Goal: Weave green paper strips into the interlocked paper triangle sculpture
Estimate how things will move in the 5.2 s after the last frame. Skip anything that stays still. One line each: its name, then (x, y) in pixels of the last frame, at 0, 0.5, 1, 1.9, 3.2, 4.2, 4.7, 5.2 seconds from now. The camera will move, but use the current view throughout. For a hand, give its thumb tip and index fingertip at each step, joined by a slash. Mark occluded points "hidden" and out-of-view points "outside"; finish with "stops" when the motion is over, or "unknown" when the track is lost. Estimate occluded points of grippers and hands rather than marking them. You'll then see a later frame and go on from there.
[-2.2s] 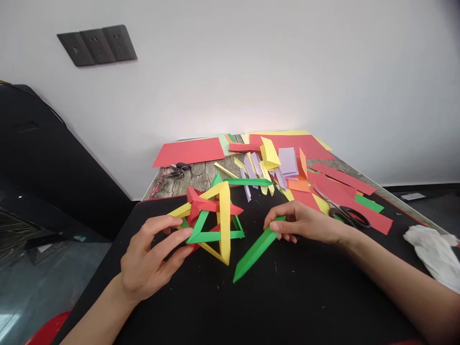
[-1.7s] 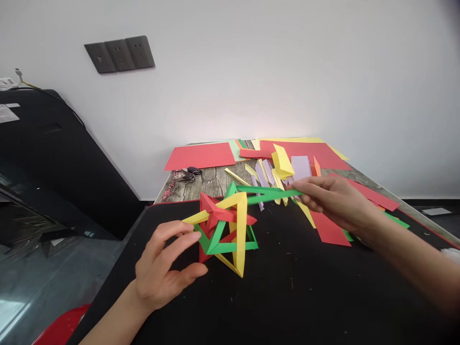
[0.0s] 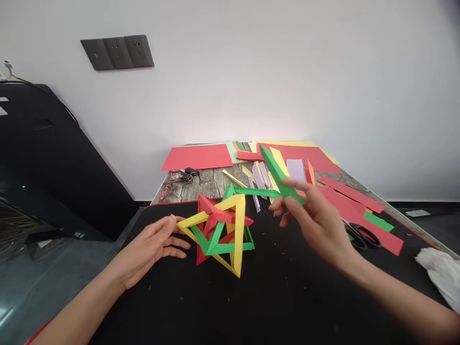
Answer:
interlocked paper triangle sculpture: (219, 228) (218, 226) (219, 225) (212, 222) (230, 218) (230, 220) (225, 220) (225, 219)
folded green paper strip: (279, 174) (273, 200) (272, 204) (269, 174) (262, 173) (269, 186) (261, 188) (286, 166)
left hand: (180, 215)/(189, 220) (182, 196)/(187, 201) (186, 188)/(198, 195) (176, 231)/(181, 228) (228, 277)/(224, 269) (205, 214)/(202, 203) (199, 229)/(196, 218) (190, 213)/(189, 212)
right hand: (285, 196)/(278, 186) (259, 249)/(259, 235) (255, 260)/(253, 239) (250, 219)/(250, 202) (248, 217)/(251, 201) (262, 215)/(264, 207) (254, 212)/(256, 207) (304, 197)/(296, 191)

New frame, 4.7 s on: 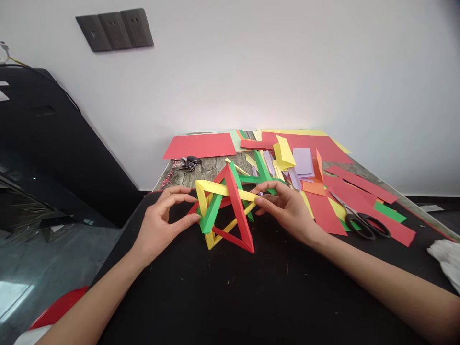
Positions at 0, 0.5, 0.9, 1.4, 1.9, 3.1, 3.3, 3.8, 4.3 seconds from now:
folded green paper strip: (264, 172) (293, 148) (281, 190) (268, 214) (258, 224) (230, 228) stops
left hand: (198, 213)/(196, 202) (189, 197)/(188, 196) (191, 205)/(194, 203) (211, 243)/(207, 230) (210, 245)/(188, 203) (207, 239)/(191, 205) (200, 237)/(203, 223) (196, 235)/(211, 229) (194, 238)/(211, 231)
right hand: (256, 197)/(258, 193) (310, 180)/(301, 176) (310, 198)/(314, 214) (299, 208)/(287, 209) (290, 222)/(276, 217) (266, 229)/(262, 224) (266, 228)/(262, 223) stops

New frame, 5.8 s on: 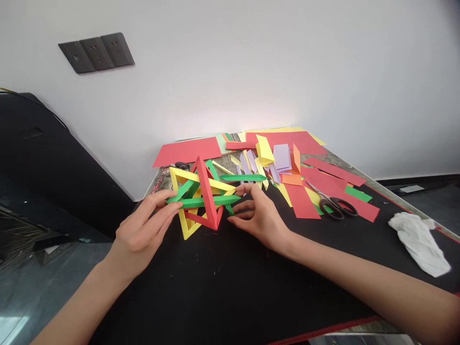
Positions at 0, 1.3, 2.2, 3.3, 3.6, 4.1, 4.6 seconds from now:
interlocked paper triangle sculpture: (201, 196) (193, 171) (198, 183) (203, 201) stops
folded green paper strip: (203, 202) (192, 165) (202, 185) (207, 215) (209, 224) (207, 225) (206, 230)
left hand: (171, 212)/(183, 206) (171, 167)/(173, 165) (175, 186)/(183, 185) (189, 219)/(189, 209) (191, 231)/(200, 224) (188, 228)/(199, 223) (191, 239)/(195, 239)
right hand: (231, 215)/(235, 195) (226, 166)/(222, 162) (235, 189)/(232, 183) (211, 215)/(211, 215) (214, 224)/(215, 223) (213, 223)/(211, 223) (215, 222)/(212, 230)

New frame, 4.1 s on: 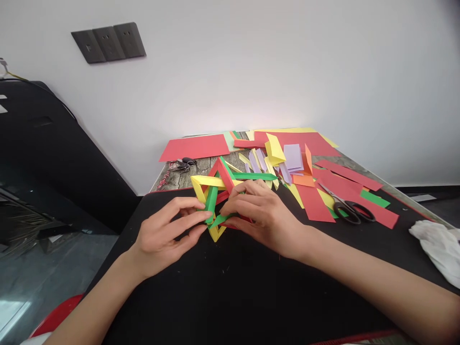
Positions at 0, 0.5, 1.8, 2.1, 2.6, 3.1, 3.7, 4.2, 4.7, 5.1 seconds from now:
folded green paper strip: (220, 220) (219, 226) (218, 236) (216, 236) (214, 231) (215, 221) (214, 219) stops
left hand: (199, 223)/(212, 218) (202, 234)/(207, 234) (211, 243)/(212, 247) (211, 237)/(215, 246) (212, 237)/(214, 237) (191, 221)/(208, 218) (199, 221)/(208, 217) (199, 221)/(207, 220) (198, 220)/(210, 219) (193, 220)/(210, 220)
right hand: (226, 219)/(223, 219) (228, 218)/(223, 226) (226, 225)/(222, 236) (224, 226)/(214, 235) (226, 222)/(214, 229) (228, 215)/(221, 223) stops

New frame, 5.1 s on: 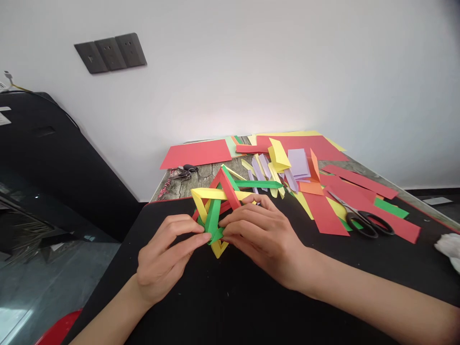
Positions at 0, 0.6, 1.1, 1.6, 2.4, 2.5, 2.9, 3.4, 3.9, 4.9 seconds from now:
interlocked paper triangle sculpture: (218, 208) (218, 209) (217, 209) (217, 207) (216, 207) (216, 207) (215, 206) (213, 208) (208, 209) (208, 206)
left hand: (195, 238)/(213, 240) (198, 238)/(212, 235) (197, 228)/(213, 231) (198, 230)/(212, 231) (197, 232)/(210, 231) (197, 232)/(210, 232) (198, 232)/(212, 231) (197, 223)/(210, 203) (204, 228)/(213, 214) (203, 228)/(218, 224)
right hand: (230, 232)/(227, 242) (230, 232)/(224, 242) (226, 234)/(221, 243) (227, 232)/(223, 242) (223, 236)/(221, 241) (223, 235)/(222, 241) (222, 235)/(219, 238) (222, 239)/(219, 239) (229, 233)/(226, 233) (228, 232)/(223, 227)

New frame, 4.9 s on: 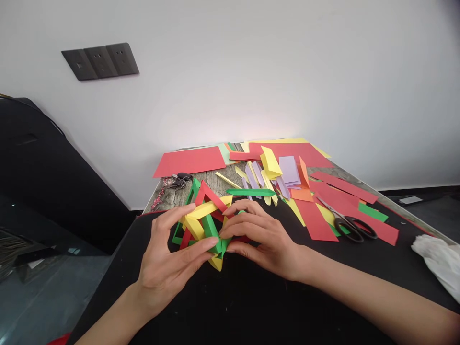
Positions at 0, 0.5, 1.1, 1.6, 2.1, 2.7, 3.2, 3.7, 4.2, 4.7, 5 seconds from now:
folded green paper strip: (225, 244) (224, 242) (228, 237) (227, 236) (226, 237) (221, 245) (227, 231) (229, 228) stops
right hand: (227, 248)/(222, 243) (224, 248)/(222, 240) (222, 249)/(224, 240) (223, 247)/(224, 239) (223, 243)/(224, 238) (222, 242)/(222, 244) (221, 244)/(220, 240) (219, 245)/(223, 238) stops

